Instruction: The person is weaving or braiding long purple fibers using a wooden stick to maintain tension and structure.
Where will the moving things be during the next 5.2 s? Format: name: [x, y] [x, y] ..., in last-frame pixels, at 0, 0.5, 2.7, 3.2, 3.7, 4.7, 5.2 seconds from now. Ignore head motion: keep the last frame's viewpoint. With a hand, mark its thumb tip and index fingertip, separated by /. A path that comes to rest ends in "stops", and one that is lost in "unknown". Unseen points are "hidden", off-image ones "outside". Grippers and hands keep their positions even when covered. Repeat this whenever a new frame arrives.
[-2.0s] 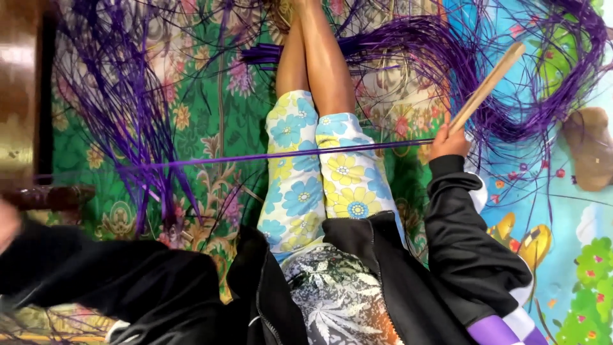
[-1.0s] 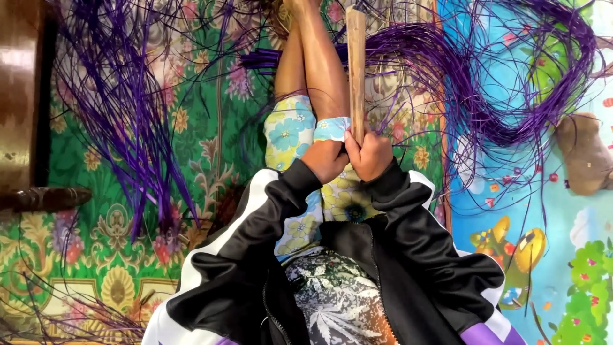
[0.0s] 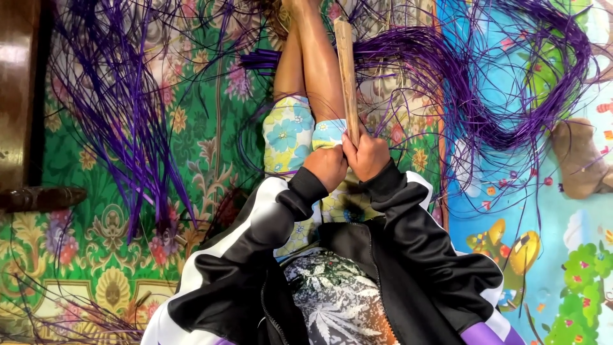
flat wooden stick: [348, 84] [420, 69] hidden hidden hidden [349, 92] [418, 72]
small bunch of purple fibers: [343, 149] [363, 159] [398, 150] [357, 197] [107, 53] hidden hidden
left hand: [346, 156]/[338, 160] [364, 171]/[352, 181] [315, 155]/[324, 154] [306, 154]/[304, 149] [103, 73]/[94, 80] [218, 132]/[200, 123] [311, 126]/[308, 121]
right hand: [343, 135]/[351, 136] [372, 114]/[381, 131] [534, 154]/[518, 135] unknown

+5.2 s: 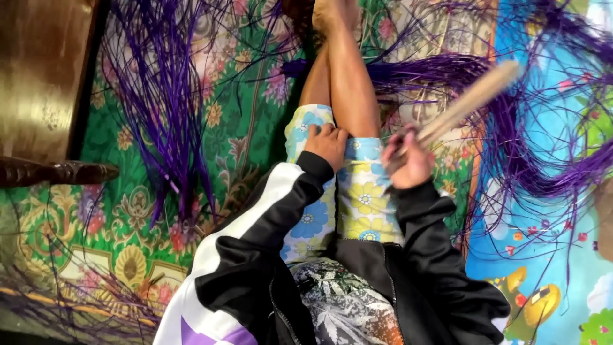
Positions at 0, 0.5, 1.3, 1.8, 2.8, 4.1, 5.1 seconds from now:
flat wooden stick: [458, 110] [458, 81] [559, 130] [524, 103] [449, 136] [421, 144] [423, 134]
small bunch of purple fibers: hidden hidden [418, 141] [382, 134] [398, 127] [372, 126] [379, 137]
left hand: [342, 146]/[340, 140] [337, 140]/[337, 142] [337, 145]/[339, 135] [333, 133]/[334, 127] [390, 160]/[385, 161] [382, 175]/[375, 170] [381, 178]/[382, 166]
right hand: [411, 130]/[403, 129] [407, 91]/[411, 94] [505, 120]/[515, 121] [450, 118]/[465, 121] [386, 177]/[389, 173] [388, 177]/[388, 180] [376, 177]/[379, 187]

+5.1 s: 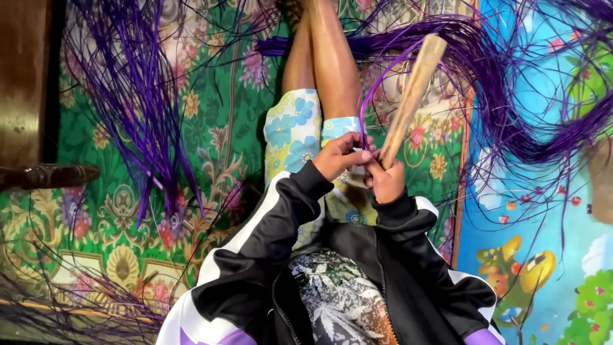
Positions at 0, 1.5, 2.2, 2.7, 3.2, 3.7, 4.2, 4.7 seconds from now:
flat wooden stick: [410, 103] [406, 129] [444, 96] [576, 161] [497, 114] [492, 106] [484, 104] [545, 115]
small bunch of purple fibers: [364, 110] [360, 107] [372, 163] [313, 127] [404, 72] [388, 86] [384, 100] [365, 117]
left hand: [369, 153]/[369, 141] [357, 131]/[361, 136] [361, 172]/[354, 173] [45, 130]/[54, 111] [412, 119]/[404, 117] [404, 132]/[395, 128] [393, 123]/[383, 129] [245, 90]/[253, 93]
right hand: [364, 153]/[368, 163] [354, 159]/[363, 173] [383, 141]/[385, 147] [554, 142]/[550, 137] [428, 122]/[422, 130] [412, 125]/[412, 130] [418, 121]/[411, 122] [497, 116]/[486, 116]

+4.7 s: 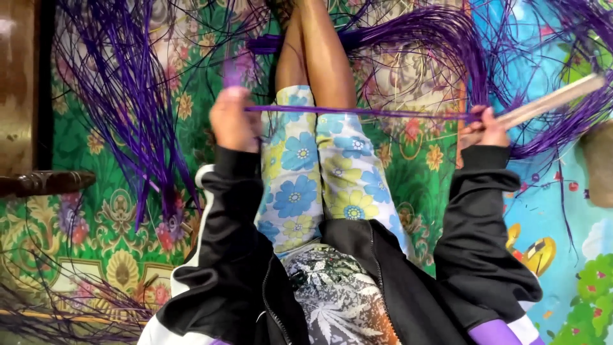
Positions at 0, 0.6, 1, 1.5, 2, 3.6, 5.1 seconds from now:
flat wooden stick: [541, 103] [560, 102] [551, 95] [485, 103] [569, 122] hidden [405, 88]
small bunch of purple fibers: [359, 112] [278, 118] [188, 115] [236, 129] [76, 212] [257, 105] [340, 143]
left hand: [237, 89]/[245, 92] [82, 121]/[96, 120] [136, 119]/[149, 125] [188, 132]/[199, 140] [19, 220]/[32, 215] [231, 128]/[236, 126] [235, 139]/[225, 132]
right hand: [493, 106]/[482, 106] [524, 90]/[520, 91] [491, 103]/[487, 107] [468, 89]/[457, 95] [545, 128]/[542, 127] [565, 76]/[553, 76] [348, 131]/[354, 143]

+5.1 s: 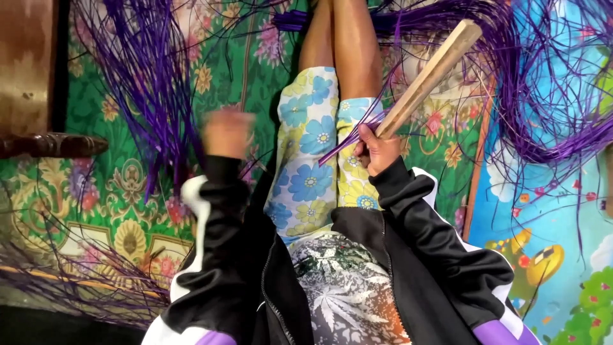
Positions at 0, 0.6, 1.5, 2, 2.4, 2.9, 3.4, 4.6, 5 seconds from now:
flat wooden stick: [426, 81] [419, 89] [376, 79] [349, 65] [486, 49] [405, 63] [387, 60] [457, 69] [404, 93]
small bunch of purple fibers: [352, 134] [354, 121] [355, 134] [352, 133] [347, 139] [358, 123] [364, 127] [351, 133] [359, 134]
left hand: [245, 121]/[236, 113] [345, 136]/[346, 144] [346, 147]/[348, 154] [342, 140]/[339, 154] [343, 161]/[337, 173] [355, 147]/[352, 151] [363, 150]/[354, 159] [336, 161]/[334, 171] [347, 159]/[340, 172]
right hand: [362, 123]/[366, 135] [371, 125]/[374, 129] [360, 126]/[357, 128] [339, 121]/[350, 122] [468, 104]/[452, 101] [376, 128]/[379, 117] [370, 108]/[379, 117] [428, 127]/[427, 113] [374, 147]/[367, 149]

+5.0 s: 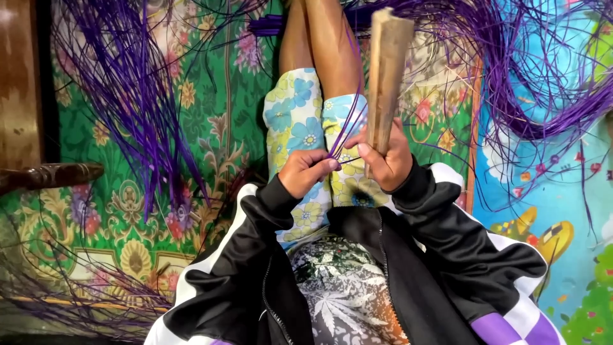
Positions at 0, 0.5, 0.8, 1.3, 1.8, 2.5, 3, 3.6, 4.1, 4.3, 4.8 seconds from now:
flat wooden stick: [385, 88] [307, 125] [384, 53] [536, 43] [515, 49] [343, 88] [315, 114] [452, 51] [554, 48] [519, 48] [302, 96]
small bunch of purple fibers: [345, 134] [348, 126] [357, 138] [321, 152] [317, 149] [348, 156] [349, 132] [351, 151] [326, 161] [330, 150] [342, 171]
left hand: [337, 161]/[331, 174] [344, 166]/[339, 174] [351, 171]/[344, 181] [301, 188]/[302, 197] [296, 179]/[298, 190] [341, 176]/[338, 185] [347, 162]/[338, 171] [340, 185]/[342, 196] [304, 195]/[302, 209] [309, 182]/[307, 197] [334, 174]/[332, 189]
right hand: [361, 146]/[354, 149] [336, 144]/[348, 157] [372, 102]/[384, 114] [507, 71]/[507, 77] [497, 85]/[502, 111] [355, 139]/[362, 161] [339, 140]/[346, 138] [431, 74]/[431, 84] [525, 67]/[525, 68] [489, 72]/[489, 80] [331, 156]/[343, 159]

